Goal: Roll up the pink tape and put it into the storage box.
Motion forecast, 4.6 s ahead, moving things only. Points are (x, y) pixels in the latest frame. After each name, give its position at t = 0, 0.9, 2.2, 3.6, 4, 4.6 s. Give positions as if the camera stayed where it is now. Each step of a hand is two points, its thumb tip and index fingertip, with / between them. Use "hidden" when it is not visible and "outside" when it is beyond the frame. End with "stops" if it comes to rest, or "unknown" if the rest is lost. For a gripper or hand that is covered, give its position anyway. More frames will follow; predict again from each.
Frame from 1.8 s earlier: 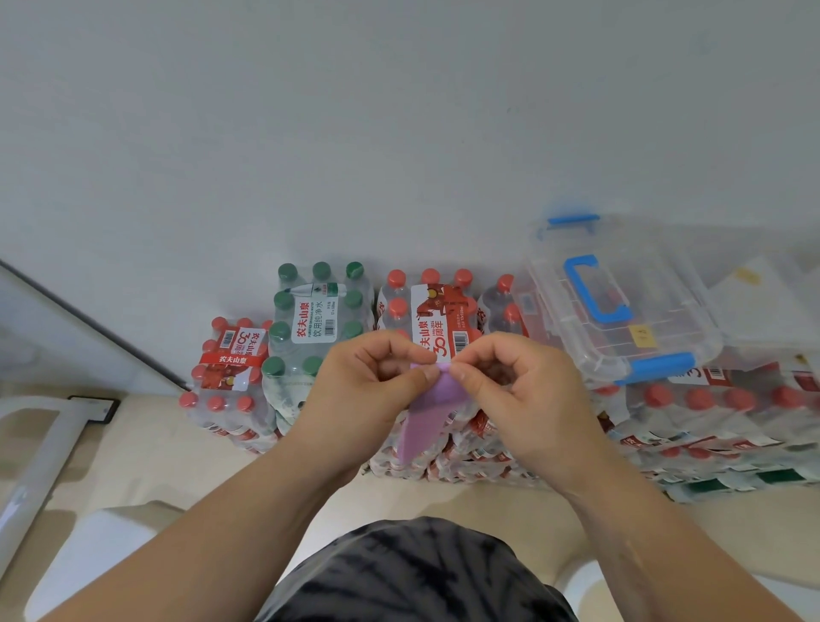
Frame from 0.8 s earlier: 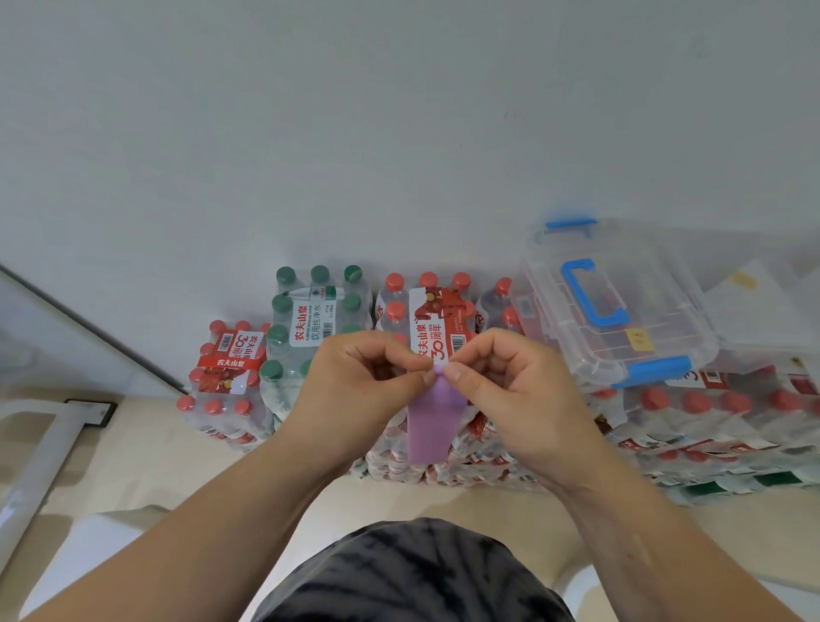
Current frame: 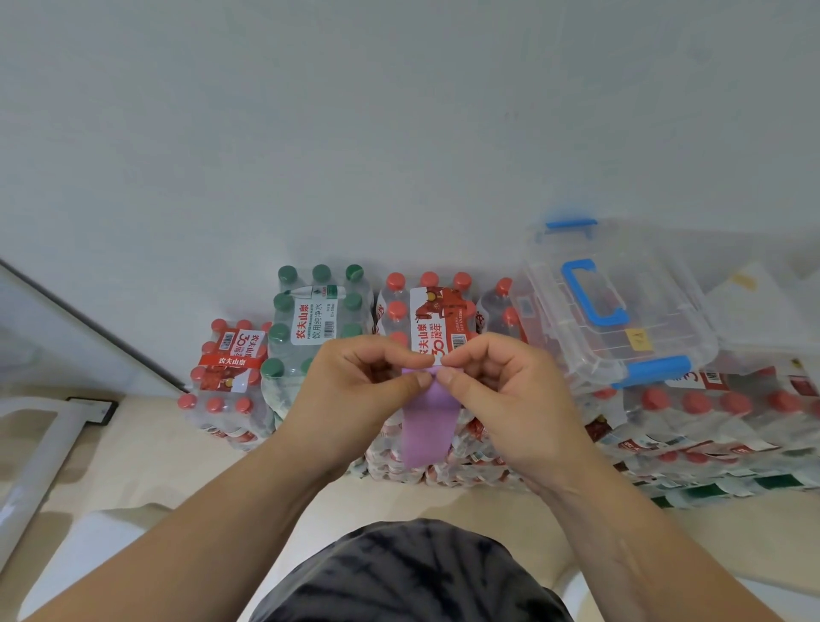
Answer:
pink tape: (430, 410) (431, 414) (425, 399) (438, 375) (445, 385) (451, 387)
left hand: (426, 376)/(433, 363) (430, 373)/(431, 358) (420, 364)/(423, 350) (436, 348)/(439, 334) (437, 347)/(440, 332) (438, 350)/(446, 336)
right hand: (438, 373)/(440, 366) (442, 368)/(446, 360) (440, 358)/(443, 355) (461, 340)/(462, 338) (464, 342)/(470, 339) (471, 349)/(474, 349)

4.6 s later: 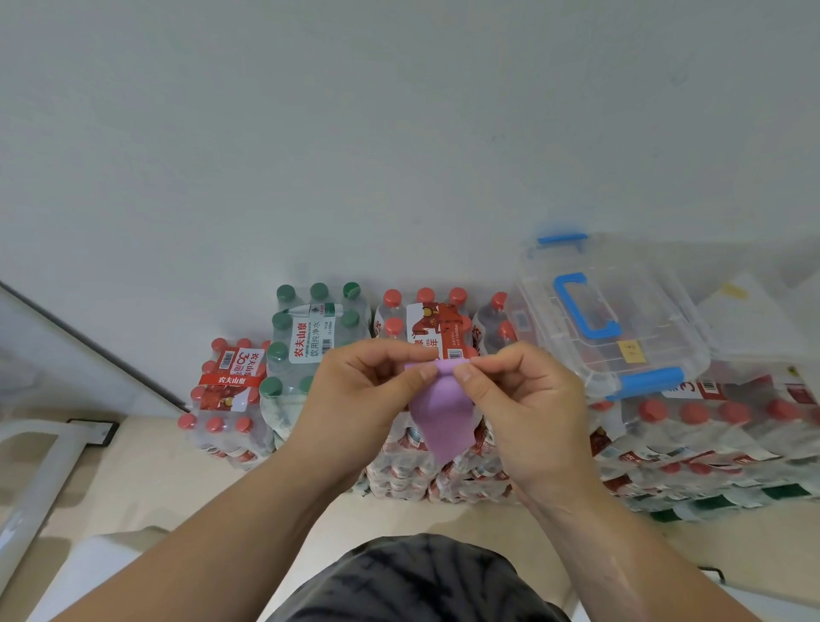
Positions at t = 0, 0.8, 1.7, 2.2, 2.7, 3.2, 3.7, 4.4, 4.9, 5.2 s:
pink tape: (443, 404) (435, 405) (450, 396) (448, 397) (443, 394) (450, 388) (452, 385) (451, 394) (456, 396) (448, 397)
right hand: (462, 366)/(465, 366) (459, 362)/(461, 363) (463, 361)/(473, 361) (460, 364)/(473, 346) (464, 361)/(467, 348) (469, 355)/(475, 349) (466, 357)/(473, 346) (466, 364)/(479, 365) (464, 361)/(474, 356) (463, 362)/(470, 361)

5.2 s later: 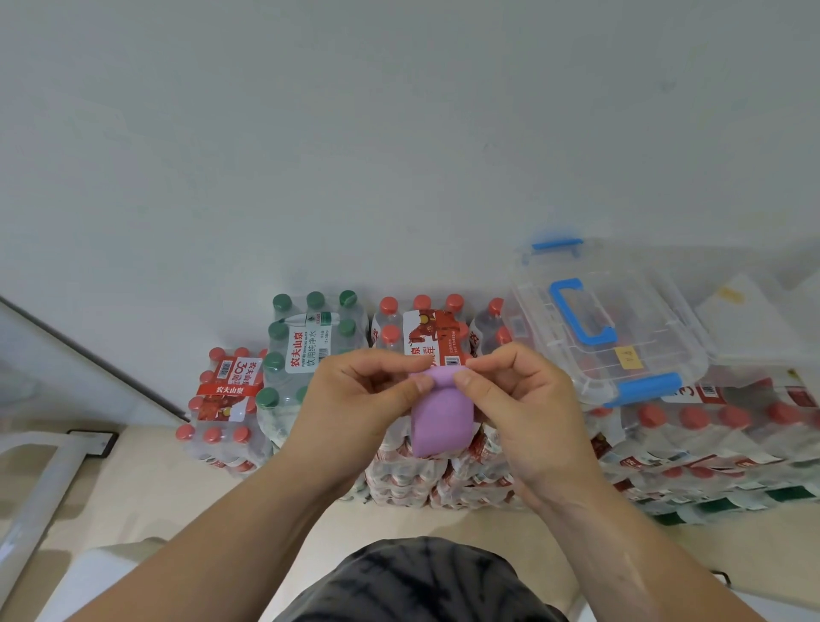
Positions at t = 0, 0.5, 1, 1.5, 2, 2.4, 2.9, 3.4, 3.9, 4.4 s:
pink tape: (442, 409) (438, 404) (448, 390) (484, 395) (562, 416) (604, 422) (569, 368) (562, 348) (631, 398) (631, 395)
clear lid with blue handle: (607, 321) (607, 321) (607, 321) (607, 321) (607, 321) (607, 321) (607, 321) (607, 321) (607, 321) (565, 330)
left hand: (429, 382)/(431, 363) (421, 375)/(431, 359) (429, 372)/(436, 347) (464, 382)/(472, 366) (541, 413)/(556, 395) (600, 417)/(593, 401) (557, 370)/(563, 359) (550, 345)/(551, 333) (553, 378)/(572, 352) (578, 414)/(567, 372)
right hand: (457, 373)/(464, 372) (453, 380)/(460, 375) (462, 363)/(469, 357) (503, 364)/(501, 364) (580, 390)/(586, 390) (618, 407)/(618, 396) (591, 369)/(588, 356) (566, 354)/(566, 348) (645, 398)/(626, 397) (645, 396)/(644, 397)

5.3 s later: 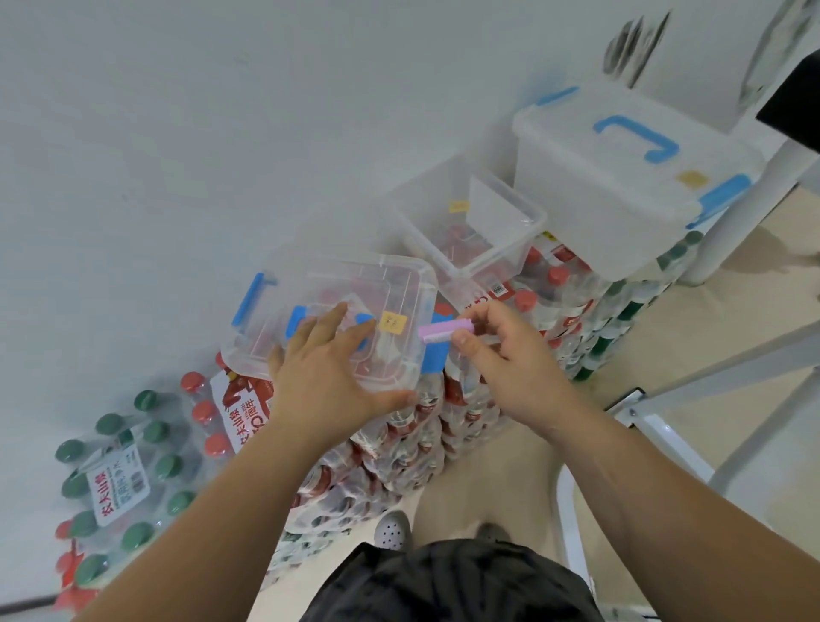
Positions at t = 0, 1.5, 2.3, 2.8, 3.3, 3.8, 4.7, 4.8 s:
pink tape: (445, 331) (294, 315) (436, 341) (429, 349) (426, 354) (417, 363) stops
clear lid with blue handle: (336, 319) (334, 319) (323, 315) (329, 318) (330, 315) (332, 307) (315, 281) (316, 272)
left hand: (419, 391)/(371, 312) (254, 356)/(250, 303) (386, 408)/(390, 363) (389, 407)/(374, 378) (378, 405)/(365, 377) (365, 402)/(354, 373) (344, 363)/(330, 343) (345, 366)/(327, 342)
right hand: (457, 331)/(456, 327) (299, 313)/(309, 309) (447, 340)/(439, 342) (439, 346)/(438, 355) (435, 346)/(444, 356) (423, 355)/(437, 361) stops

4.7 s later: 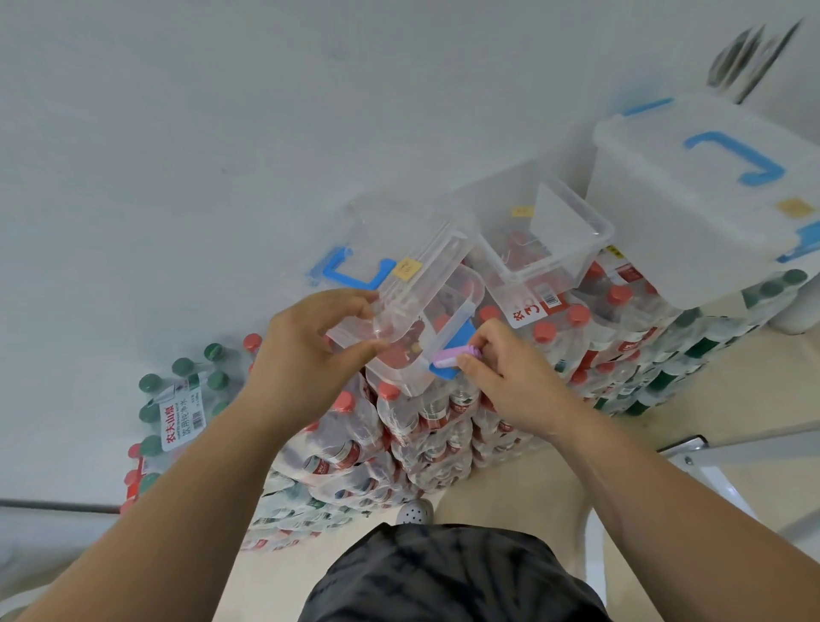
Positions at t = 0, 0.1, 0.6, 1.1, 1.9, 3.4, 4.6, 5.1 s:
pink tape: (456, 355) (454, 356) (381, 330) (256, 367) (278, 360) (343, 313) (353, 320) (353, 320)
clear lid with blue handle: (372, 263) (373, 255) (289, 284) (185, 359) (215, 387) (221, 381) stops
left hand: (385, 342)/(376, 321) (386, 344)/(373, 319) (308, 387)/(295, 353) (179, 461)/(177, 430) (275, 429)/(265, 420) (311, 299)/(305, 287) (306, 294)/(305, 292) (196, 334)/(192, 330)
right hand: (460, 352)/(474, 359) (460, 352)/(474, 358) (378, 323)/(399, 327) (247, 358)/(267, 359) (278, 349)/(281, 353) (337, 320)/(351, 330) (346, 290)/(349, 303) (212, 314)/(221, 308)

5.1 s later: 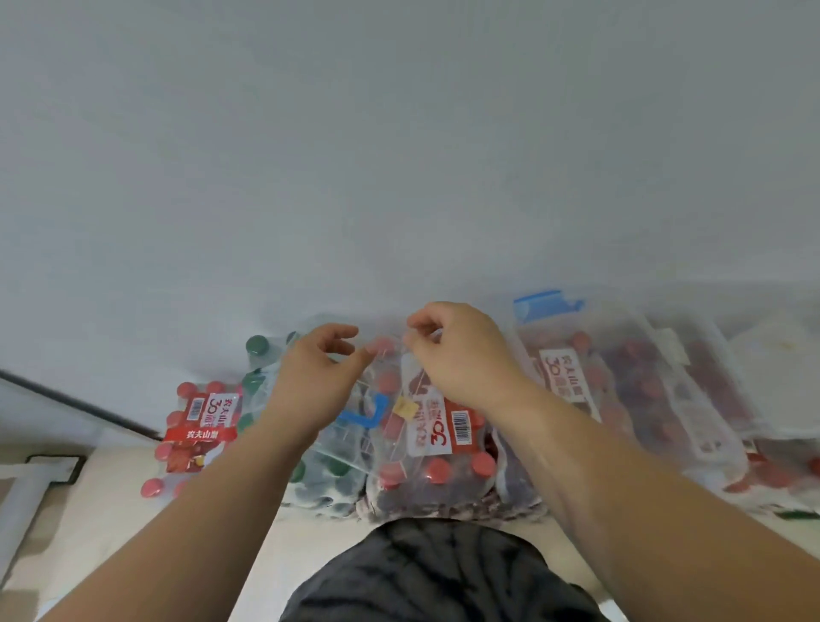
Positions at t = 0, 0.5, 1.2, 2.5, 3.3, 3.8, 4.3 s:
clear lid with blue handle: (352, 398) (351, 394) (363, 370) (616, 386) (605, 392) (606, 391) (621, 391)
clear storage box with blue latches: (621, 395) (621, 395) (621, 395) (621, 395) (621, 395) (595, 400) (611, 400)
left hand: (372, 342)/(358, 329) (310, 382)/(292, 357) (323, 342)/(302, 305) (561, 340)/(584, 294) (559, 338)/(579, 298) (562, 331)/(574, 274) (583, 330)/(601, 282)
right hand: (406, 330)/(408, 321) (395, 400)/(414, 376) (443, 357)/(446, 341) (697, 453)/(734, 435) (687, 469)/(763, 484) (674, 472)/(676, 469) (681, 471)/(697, 472)

